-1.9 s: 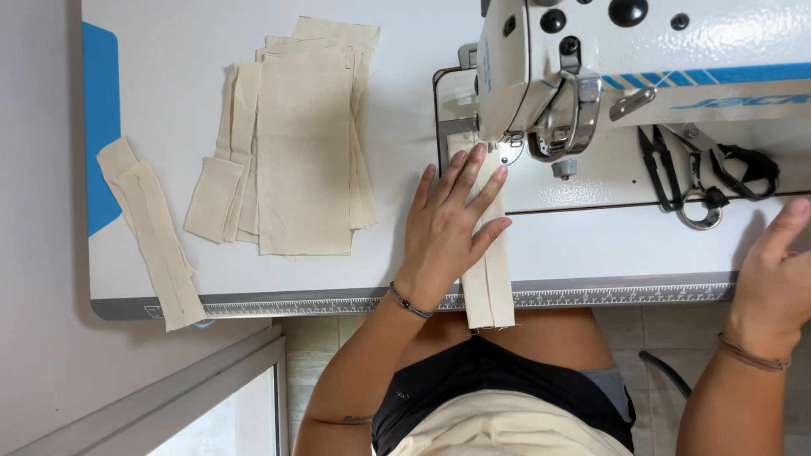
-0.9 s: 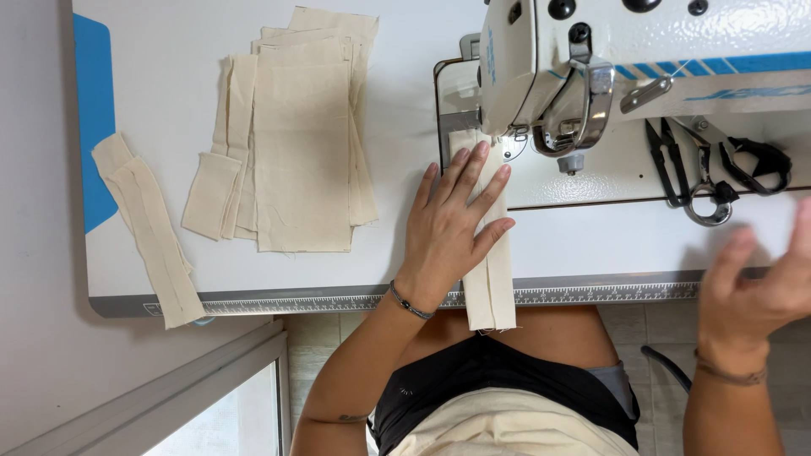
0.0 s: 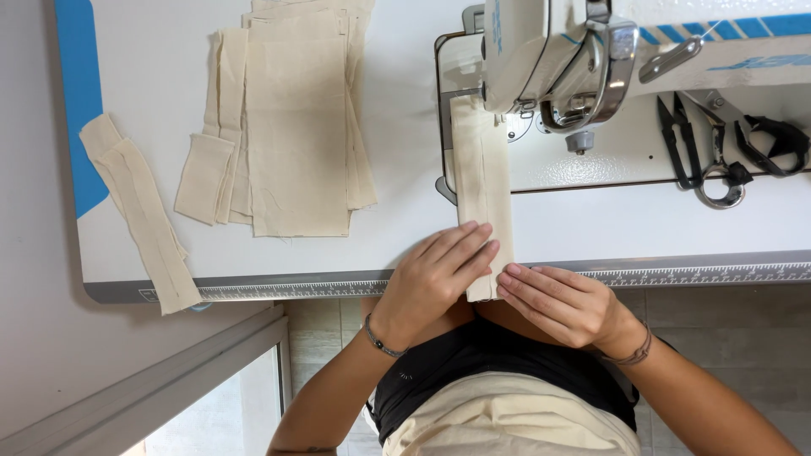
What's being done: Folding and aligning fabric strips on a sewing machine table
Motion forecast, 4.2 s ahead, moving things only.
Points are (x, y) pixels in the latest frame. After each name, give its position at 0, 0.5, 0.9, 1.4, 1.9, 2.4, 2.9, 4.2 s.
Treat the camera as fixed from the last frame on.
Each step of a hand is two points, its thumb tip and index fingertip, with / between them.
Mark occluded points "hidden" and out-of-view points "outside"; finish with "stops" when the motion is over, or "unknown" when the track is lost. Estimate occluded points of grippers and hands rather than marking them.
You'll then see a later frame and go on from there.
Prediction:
folded cream fabric strip: (483, 198) (482, 198) (483, 198) (481, 189) (478, 159) (474, 133) (472, 107) (463, 43)
left hand: (498, 265)/(499, 243) (487, 299)/(493, 282) (483, 298)/(490, 282) (484, 289)/(488, 274) (483, 251)/(485, 240) (480, 229)/(482, 217) (477, 202)/(482, 192) (475, 159)/(483, 146)
right hand: (509, 297)/(502, 298) (510, 304)/(503, 301) (507, 301)/(503, 304) (507, 291)/(499, 292) (500, 275)/(495, 257) (495, 275)/(494, 233) (493, 260)/(494, 208) (493, 220)/(492, 155)

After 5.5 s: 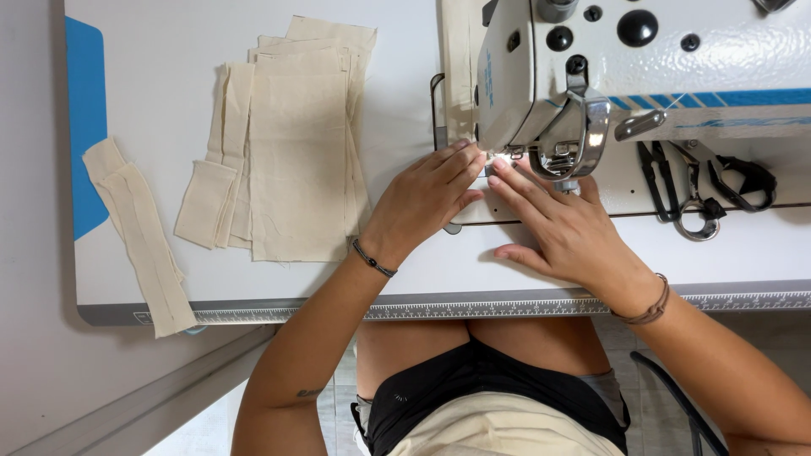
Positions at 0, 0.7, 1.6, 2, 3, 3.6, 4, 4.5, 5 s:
folded cream fabric strip: (461, 61) (461, 54) (460, 53) (454, 54) (406, 91) (396, 139) (394, 139) (425, 187) (467, 245)
black thread snips: (659, 180) (659, 180) (659, 180) (659, 180) (523, 221) (496, 230) (493, 226) (570, 213) (635, 221)
left hand: (487, 193)/(485, 159) (485, 192)/(481, 157) (487, 194)/(479, 160) (482, 183)/(479, 157) (459, 170)/(456, 171) (457, 208)/(457, 206) (456, 209)/(456, 208) (476, 258)/(478, 260) (465, 270)/(465, 246)
right hand: (492, 255)/(498, 178) (777, 218)/(772, 277) unknown

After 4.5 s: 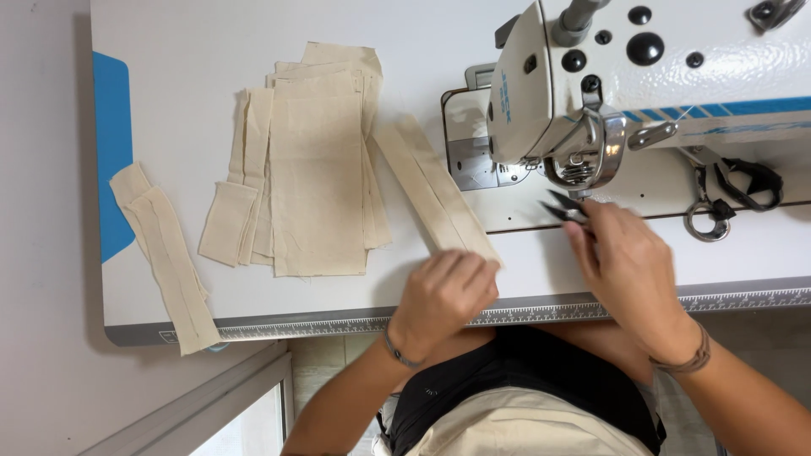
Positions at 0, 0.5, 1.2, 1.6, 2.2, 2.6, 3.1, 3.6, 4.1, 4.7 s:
folded cream fabric strip: (438, 198) (481, 251) (507, 273) (504, 268) (508, 266) (507, 264) (507, 268) stops
black thread snips: (580, 218) (643, 222) stops
left hand: (491, 265)/(492, 266) (480, 276)/(479, 253) (500, 306)/(500, 283) (505, 281)/(497, 253) (511, 278)/(500, 238) (510, 273)/(508, 233) (507, 272)/(501, 228) (507, 269)/(504, 232) (503, 267)/(499, 236) (502, 262)/(503, 218)
right hand: (571, 226)/(587, 213) (507, 322)/(514, 292) (528, 266)/(530, 219) (504, 266)/(498, 232) (510, 267)/(505, 226) (508, 269)/(515, 223) (509, 269)/(510, 223) (511, 260)/(503, 218) (510, 239)/(496, 210) (508, 240)/(506, 202)

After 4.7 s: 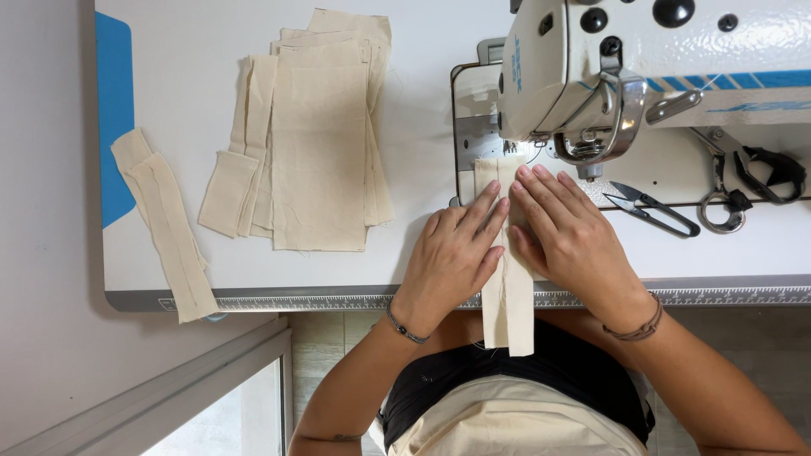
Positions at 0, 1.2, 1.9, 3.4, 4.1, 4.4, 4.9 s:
folded cream fabric strip: (506, 256) (506, 256) (502, 247) (502, 237) stops
left hand: (503, 247)/(507, 201) (516, 243)/(507, 191) (518, 236)/(507, 183) (524, 257)/(504, 177) (524, 226)/(511, 171) (524, 211)/(522, 164) (515, 204)/(522, 156)
right hand: (511, 224)/(511, 185) (515, 226)/(507, 182) (508, 234)/(501, 185) (533, 336)/(512, 313) (534, 334)/(525, 324) (534, 334)/(525, 326) (531, 331)/(519, 322)

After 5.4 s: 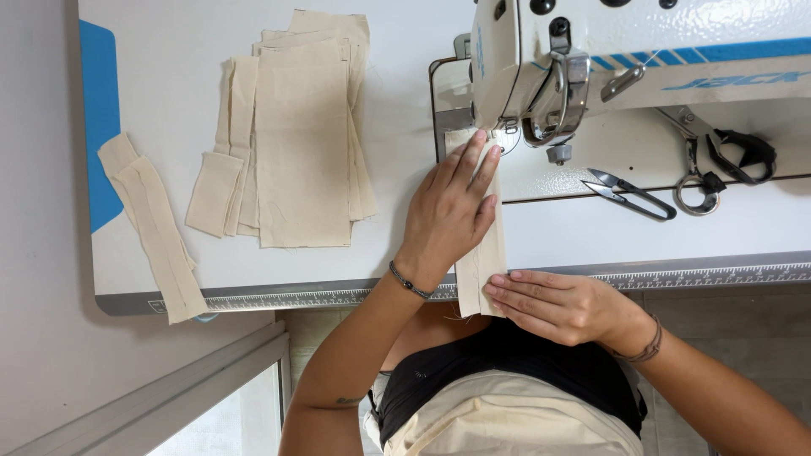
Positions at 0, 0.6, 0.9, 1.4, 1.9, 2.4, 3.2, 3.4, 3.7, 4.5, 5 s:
folded cream fabric strip: (480, 223) (483, 229) (479, 229) (483, 220) (480, 214) (482, 214) (482, 228) (481, 226) (481, 224) (474, 194) (468, 176)
left hand: (493, 193)/(499, 145) (489, 194)/(495, 150) (489, 194)/(494, 151) (489, 190)/(494, 146) (486, 184)/(497, 146) (489, 185)/(498, 147) (491, 203)/(501, 163) (490, 201)/(499, 160) (496, 200)/(505, 156) (493, 239)/(500, 218) (488, 234)/(492, 210)
right hand: (507, 314)/(499, 306) (745, 203)/(779, 165) (749, 176)/outside (770, 181)/outside (779, 186)/outside (763, 187)/outside unknown

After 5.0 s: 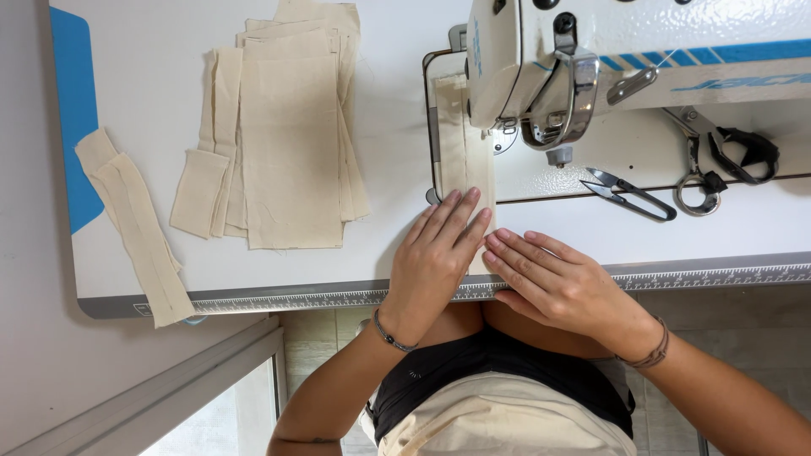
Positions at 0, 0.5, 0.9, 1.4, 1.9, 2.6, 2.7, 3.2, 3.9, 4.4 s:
folded cream fabric strip: (465, 175) (462, 154) (459, 139) (457, 118) (451, 98) (451, 71) (451, 68) (449, 59) (449, 44) (446, 45)
left hand: (486, 235)/(489, 210) (480, 218)/(484, 191) (480, 201)/(482, 173) (475, 183)/(481, 152) (470, 164)/(477, 135) (462, 169)/(477, 153) (462, 168)/(476, 152) (459, 165)/(477, 141) (472, 156)/(472, 127) (470, 159)/(471, 126)
right hand: (490, 286)/(486, 257) (483, 290)/(482, 238) (480, 284)/(483, 221) (481, 266)/(483, 200) (482, 246)/(484, 178) (480, 234)/(482, 175) (480, 234)/(482, 174) (479, 246)/(481, 161) (782, 185)/(794, 213) (788, 190)/(803, 173)

